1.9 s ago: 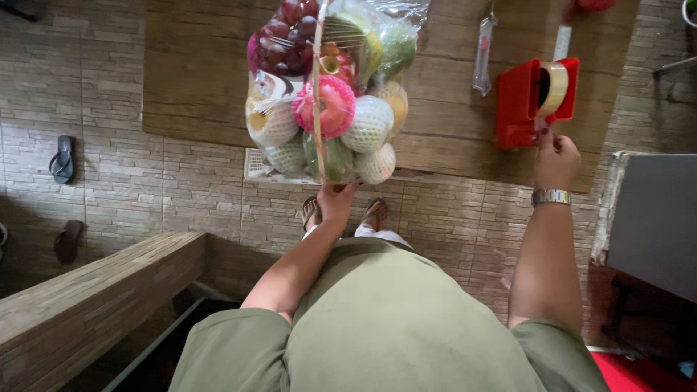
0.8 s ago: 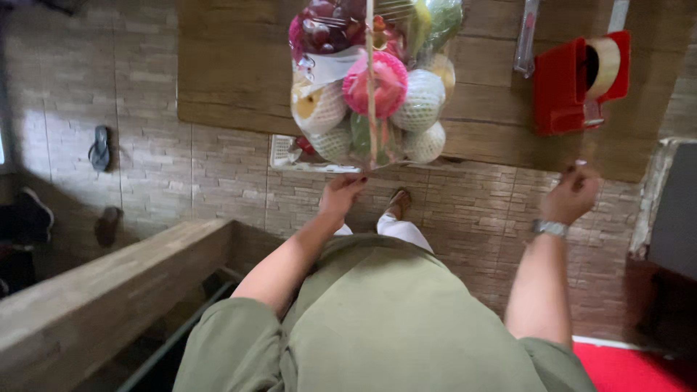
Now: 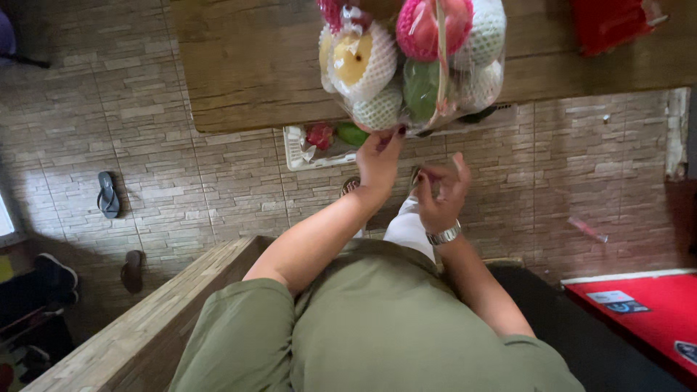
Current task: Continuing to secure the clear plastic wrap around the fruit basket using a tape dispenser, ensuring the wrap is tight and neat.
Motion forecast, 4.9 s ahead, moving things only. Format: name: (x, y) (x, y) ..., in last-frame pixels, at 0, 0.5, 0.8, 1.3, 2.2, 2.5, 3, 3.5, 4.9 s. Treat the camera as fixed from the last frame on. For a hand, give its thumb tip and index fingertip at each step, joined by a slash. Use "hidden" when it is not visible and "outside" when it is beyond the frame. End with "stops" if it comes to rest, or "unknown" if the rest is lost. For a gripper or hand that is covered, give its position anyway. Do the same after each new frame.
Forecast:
short clear tape strip: (513, 105) (412, 136) (406, 135) (419, 148) (448, 156) (460, 144) (461, 138) (468, 141) (461, 129)
left hand: (400, 130)/(399, 135) (381, 146)/(377, 142) (379, 140)/(375, 135) (385, 145)/(391, 144) (401, 149)/(401, 152) (403, 150)/(403, 155) (404, 143)/(397, 149) (397, 142)/(397, 150) (419, 160)/(413, 163)
right hand: (423, 176)/(461, 155) (395, 137)/(425, 125) (393, 133)/(421, 122) (399, 152)/(432, 140) (412, 158)/(456, 146) (409, 140)/(468, 136) (422, 142)/(470, 128) (431, 142)/(480, 130) (419, 148)/(461, 120)

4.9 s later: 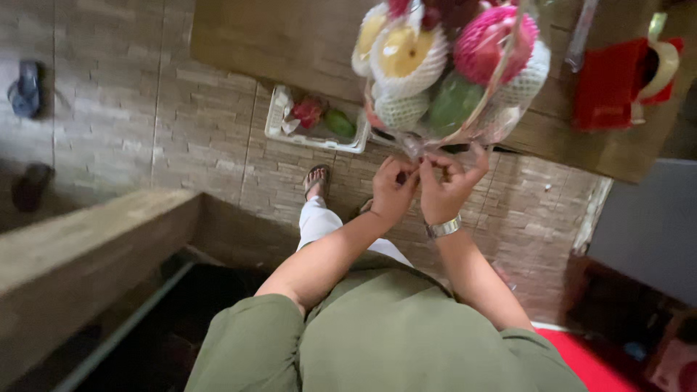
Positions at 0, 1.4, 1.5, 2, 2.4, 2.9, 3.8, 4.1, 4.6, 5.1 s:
plastic-wrapped fruit basket: (451, 68) (451, 76) (452, 77) (453, 79) (453, 80) (455, 80) (458, 82) (460, 79) (458, 77) (456, 72)
short clear tape strip: (470, 155) (488, 165) (485, 165) (481, 165) (477, 163) (466, 164) (450, 156) hidden hidden hidden
left hand: (418, 170)/(413, 171) (415, 152)/(415, 158) (415, 158)/(404, 163) (428, 170)/(432, 162) (420, 167)/(422, 164) (412, 169)/(423, 152) (399, 162)/(411, 155) (396, 163)/(411, 157) (380, 182)/(381, 167) (416, 152)/(404, 127)
right hand: (425, 159)/(475, 146) (447, 173)/(493, 156) (444, 172)/(484, 157) (438, 176)/(475, 161) (426, 165)/(471, 156) (429, 189)/(426, 181) (417, 162)/(417, 162) (417, 148)/(418, 157) (416, 147)/(417, 157) (421, 155)/(420, 151)

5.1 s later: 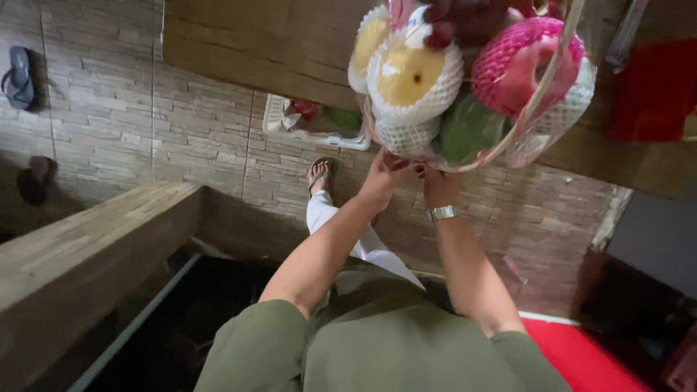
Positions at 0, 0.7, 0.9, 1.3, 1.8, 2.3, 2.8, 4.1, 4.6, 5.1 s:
plastic-wrapped fruit basket: (470, 78) (465, 51) (456, 40) (442, 35) (442, 35) (422, 52) (453, 59) (462, 39) (465, 43) (465, 43)
left hand: (421, 168)/(409, 137) (416, 168)/(415, 138) (424, 189)/(430, 166) (524, 203)/(529, 182) (432, 182)/(428, 171) (384, 158)/(383, 147) (387, 165)/(387, 151) (387, 179)/(379, 171) (622, 161)/(633, 158) (668, 138)/(666, 145)
right hand: (427, 166)/(427, 162) (559, 180)/(547, 182) outside outside (685, 151)/(689, 142) (455, 187)/(454, 188) (402, 166)/(402, 165) (517, 188)/(513, 192) (673, 120)/(665, 129) (688, 267)/outside

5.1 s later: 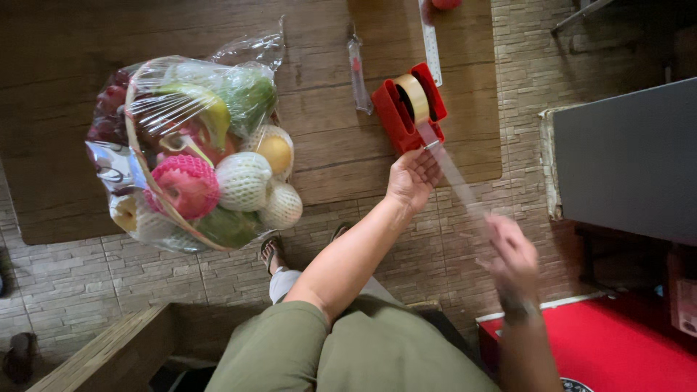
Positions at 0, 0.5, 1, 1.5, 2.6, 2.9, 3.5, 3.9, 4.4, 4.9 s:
plastic-wrapped fruit basket: (194, 152) (194, 152) (194, 152) (194, 152) (244, 144) (259, 131) (183, 172) (185, 176) (216, 154) (221, 146)
long clear tape strip: (457, 183) (479, 241) (465, 298) (257, 254) hidden hidden hidden hidden hidden hidden
left hand: (421, 149)/(428, 152) (436, 151)/(434, 150) (332, 264)/(330, 251) (135, 286)/(124, 283) (166, 180)/(153, 174) (177, 175)/(168, 166) (106, 208)/(146, 184) (125, 236)/(149, 207) (173, 237)/(174, 219) (188, 223)/(200, 225)
right hand: (477, 246)/(486, 233) (549, 363)/(542, 363) (543, 316)/(532, 307) (349, 230)/(351, 233) (333, 145)/(336, 147) (359, 127)/(364, 127) (377, 141)/(396, 126) (423, 134)/(423, 143) (446, 147)/(451, 134) (439, 146)/(440, 148)

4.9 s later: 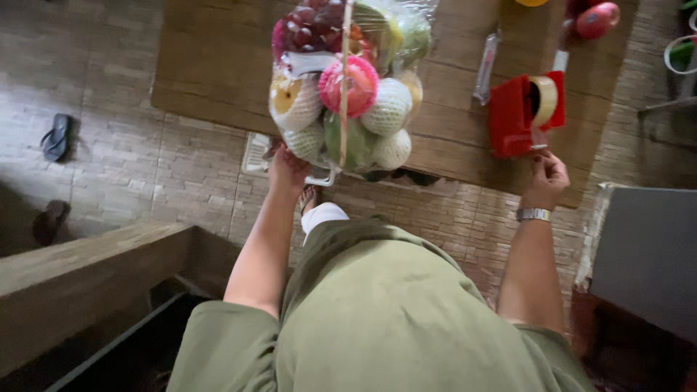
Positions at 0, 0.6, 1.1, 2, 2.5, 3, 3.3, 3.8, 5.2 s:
plastic-wrapped fruit basket: (346, 85) (383, 106) (383, 111) (377, 106) (377, 105) (374, 108) (373, 106) (374, 105) (378, 101)
left hand: (282, 144)/(292, 150) (341, 186)/(345, 183) (328, 184)/(351, 157) (330, 182)/(351, 161) (329, 179)/(348, 154) (338, 180)/(348, 164) (340, 172)/(347, 160) (341, 172)/(354, 171) (347, 187)/(351, 163)
right hand: (536, 157)/(537, 160) (479, 205)/(479, 200) (355, 205)/(354, 206) (353, 199)/(350, 197) (350, 183)/(346, 188) (346, 201)/(349, 191) (355, 206)/(346, 201) (354, 187)/(350, 200) (556, 145)/(554, 146)

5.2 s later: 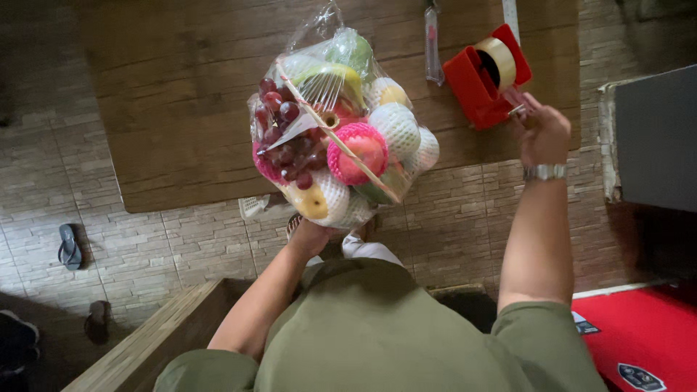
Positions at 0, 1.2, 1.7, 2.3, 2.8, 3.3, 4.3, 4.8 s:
plastic-wrapped fruit basket: (338, 133) (329, 145) (337, 139) (338, 139) (345, 136) (357, 134) (269, 86) (256, 83)
left hand: (342, 221)/(337, 194) (312, 219)/(312, 213) (307, 213)/(312, 205) (303, 220)/(300, 215) (314, 209)/(325, 194) (314, 204)/(323, 198) (186, 140)/(194, 123) (285, 188)/(297, 170)
right hand: (536, 110)/(534, 113) (326, 224)/(323, 223) (331, 202)/(329, 201) (338, 198)/(331, 198) (342, 202)/(338, 216) (368, 220)/(368, 218) (308, 198)/(313, 178) (462, 158)/(472, 141)

